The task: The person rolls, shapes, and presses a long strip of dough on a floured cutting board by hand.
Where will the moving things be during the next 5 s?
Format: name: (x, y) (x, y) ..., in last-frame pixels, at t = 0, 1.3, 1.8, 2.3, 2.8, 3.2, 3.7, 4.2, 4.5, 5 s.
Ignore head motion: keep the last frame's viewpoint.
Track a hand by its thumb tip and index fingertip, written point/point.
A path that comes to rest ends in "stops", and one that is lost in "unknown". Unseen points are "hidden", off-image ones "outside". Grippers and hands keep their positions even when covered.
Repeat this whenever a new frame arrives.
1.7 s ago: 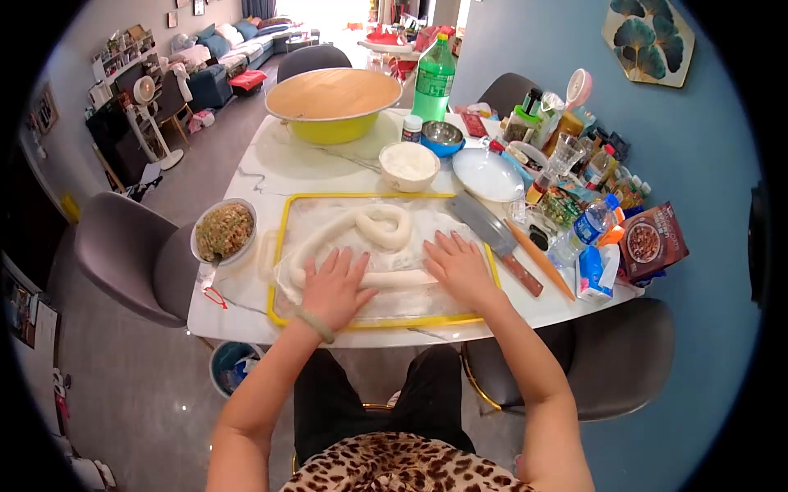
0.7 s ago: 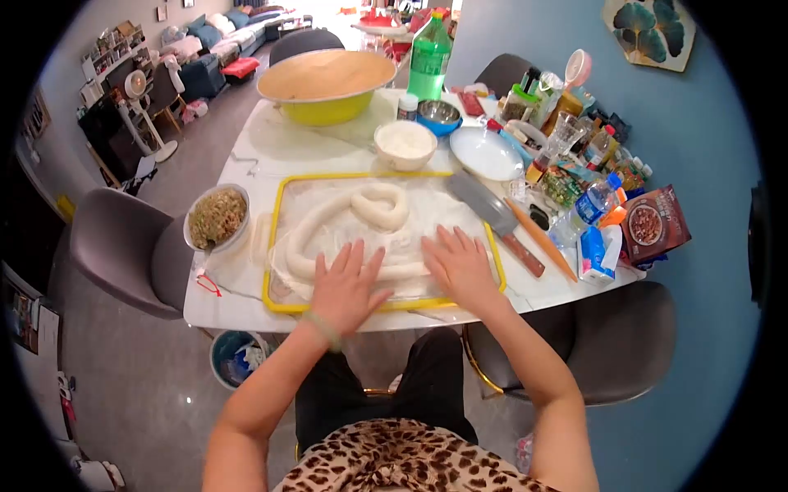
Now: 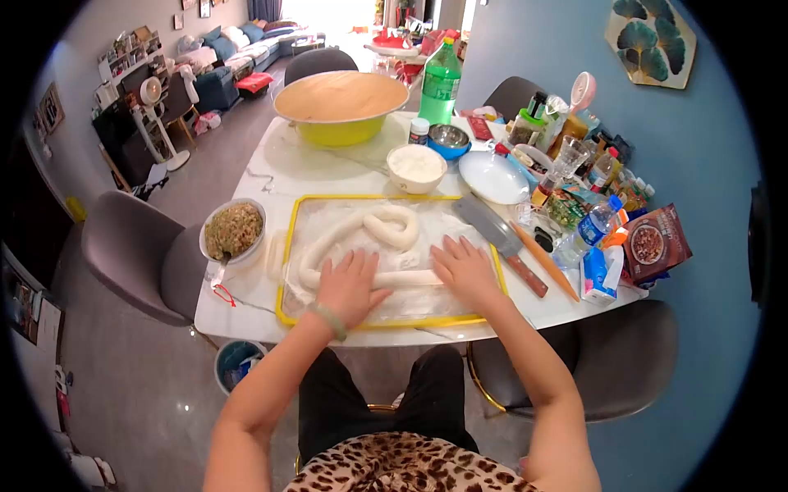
long strip of white dough: (309, 261) (312, 258) (314, 266) (379, 208) (350, 234) (362, 286) (360, 290) (327, 274) (322, 273) (319, 276)
left hand: (373, 274)/(359, 236) (363, 300)/(361, 255) (302, 282)/(272, 246) (397, 268)/(359, 235) (328, 255)/(330, 242) (334, 249)/(370, 236) (333, 262)/(358, 257) (308, 297)/(299, 270) (396, 265)/(378, 226) (394, 296)/(385, 252)
right hand: (427, 250)/(425, 228) (438, 259)/(436, 235) (344, 274)/(347, 258) (385, 156)/(374, 164) (344, 222)/(340, 215) (454, 249)/(440, 229) (459, 266)/(448, 252) (454, 269)/(445, 254) (400, 234)/(407, 202) (420, 265)/(416, 236)

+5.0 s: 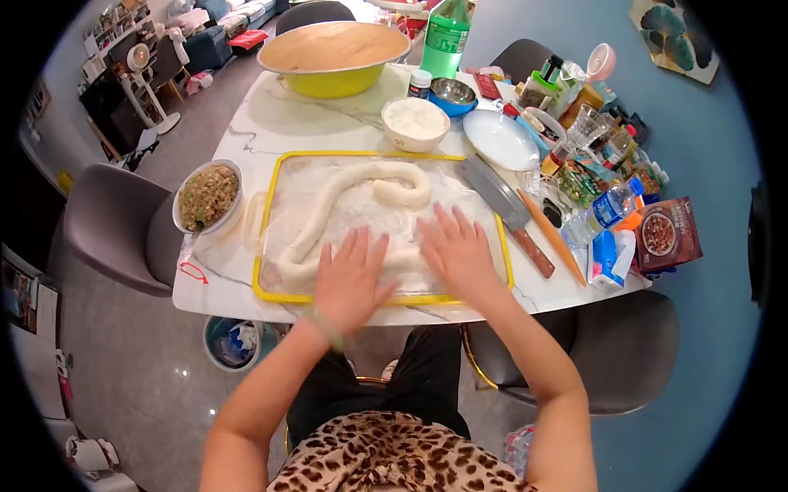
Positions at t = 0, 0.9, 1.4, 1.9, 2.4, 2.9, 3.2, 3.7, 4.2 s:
long strip of white dough: (299, 246) (295, 245) (288, 239) (288, 232) (289, 232) (293, 226) (296, 223) (377, 269) (377, 269)
left hand: (383, 270)/(375, 220) (323, 293)/(325, 248) (370, 257)/(366, 216) (362, 269)/(363, 222) (343, 281)/(344, 238) (330, 274)/(333, 229) (397, 237)/(386, 198) (307, 123)/(339, 124) (347, 232)/(352, 208)
right hand: (414, 235)/(411, 203) (448, 261)/(443, 228) (373, 217)/(369, 186) (403, 247)/(394, 216) (425, 256)/(420, 222) (439, 254)/(436, 223) (417, 204)/(418, 177) (373, 133)/(366, 104) (491, 210)/(488, 192)

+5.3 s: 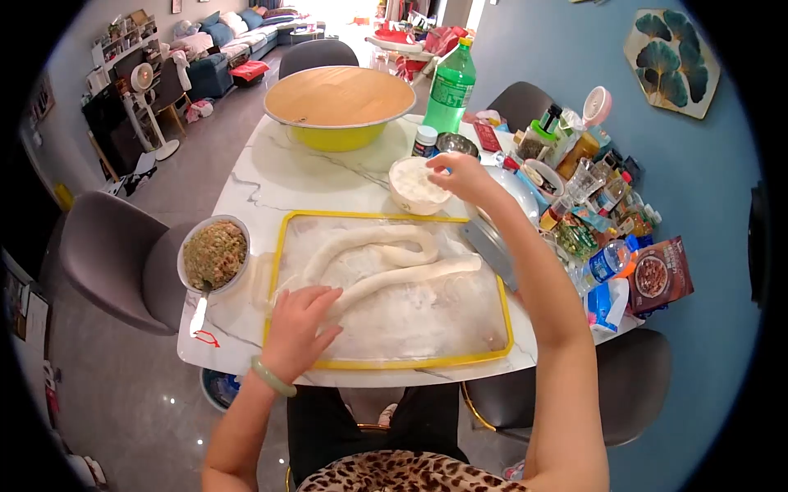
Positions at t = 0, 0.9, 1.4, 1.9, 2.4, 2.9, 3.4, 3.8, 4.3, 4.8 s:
long strip of white dough: (314, 271) (315, 304) (333, 312) (354, 304) (359, 293) (318, 301) (311, 313) (306, 296) (315, 280) (315, 297)
left hand: (324, 313)/(328, 275) (295, 286)/(298, 258) (314, 298)/(319, 272) (335, 297)/(341, 268) (335, 290)/(335, 272) (346, 342)/(351, 303) (387, 341)/(384, 298) (369, 299)/(352, 258) (353, 306)/(342, 263) (394, 272)/(386, 234)
right hand: (419, 158)/(416, 145) (356, 277)/(354, 273) (391, 269)/(378, 265) (417, 280)/(414, 270) (453, 258)/(447, 239) (463, 317)/(455, 293) (432, 320)/(425, 292) (435, 265)/(435, 238) (442, 272)/(441, 245) (428, 241)/(426, 211)

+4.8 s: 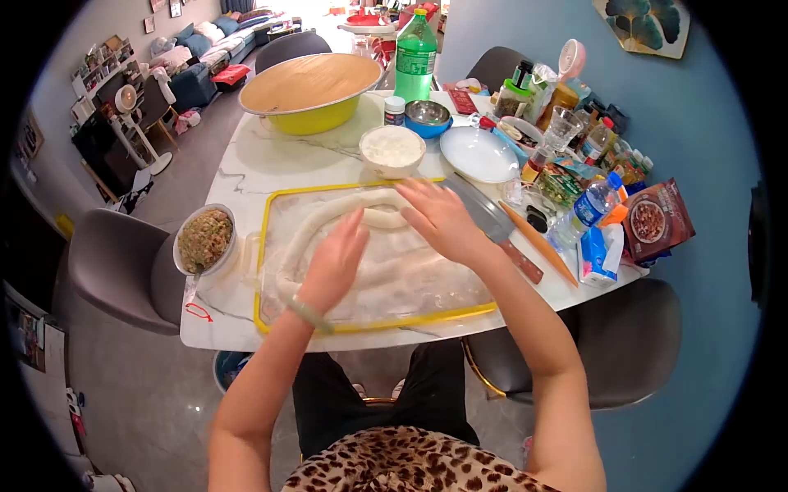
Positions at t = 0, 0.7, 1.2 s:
left hand: (363, 227)/(354, 193) (269, 178)/(289, 166) (433, 254)/(422, 220)
right hand: (393, 193)/(391, 167) (349, 214)/(345, 190) (497, 230)/(494, 220)

